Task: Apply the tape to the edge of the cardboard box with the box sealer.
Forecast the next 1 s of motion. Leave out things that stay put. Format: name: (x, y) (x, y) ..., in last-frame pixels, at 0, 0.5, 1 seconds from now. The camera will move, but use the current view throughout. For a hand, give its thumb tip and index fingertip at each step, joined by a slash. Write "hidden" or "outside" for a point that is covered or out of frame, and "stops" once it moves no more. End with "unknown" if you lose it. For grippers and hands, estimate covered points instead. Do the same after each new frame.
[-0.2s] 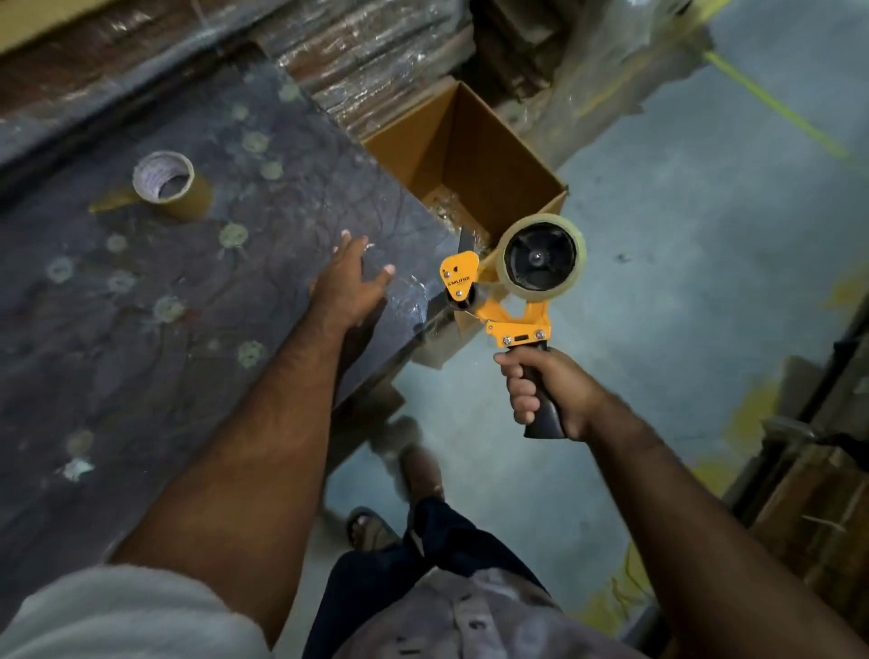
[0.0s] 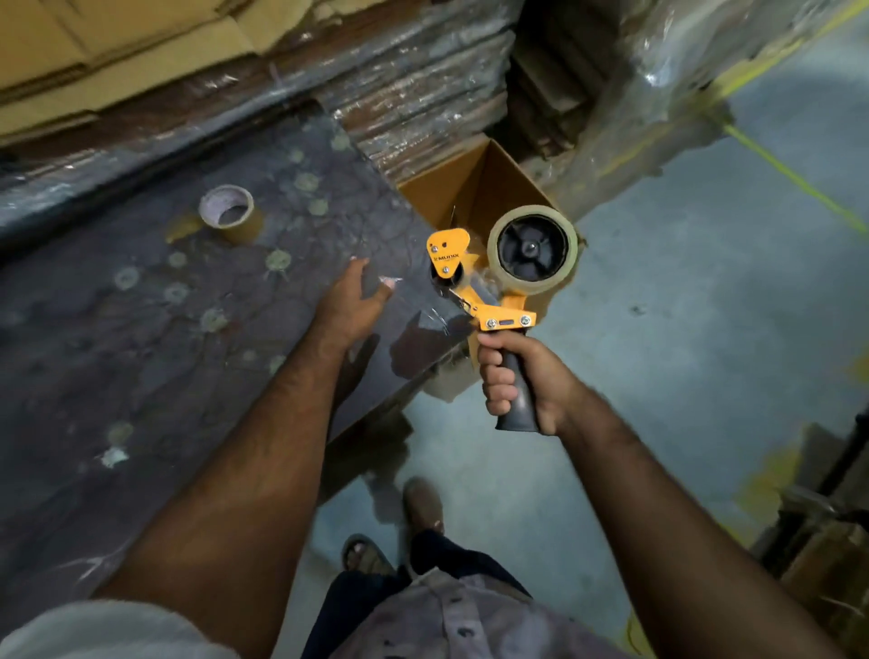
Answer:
orange tape dispenser with clear tape roll: (502, 296) (336, 156) (337, 246)
left hand: (392, 280)/(368, 262) (250, 219)/(228, 209) (246, 297)/(223, 280)
right hand: (473, 343)/(496, 360) (337, 195)/(343, 235) (352, 291)/(381, 278)

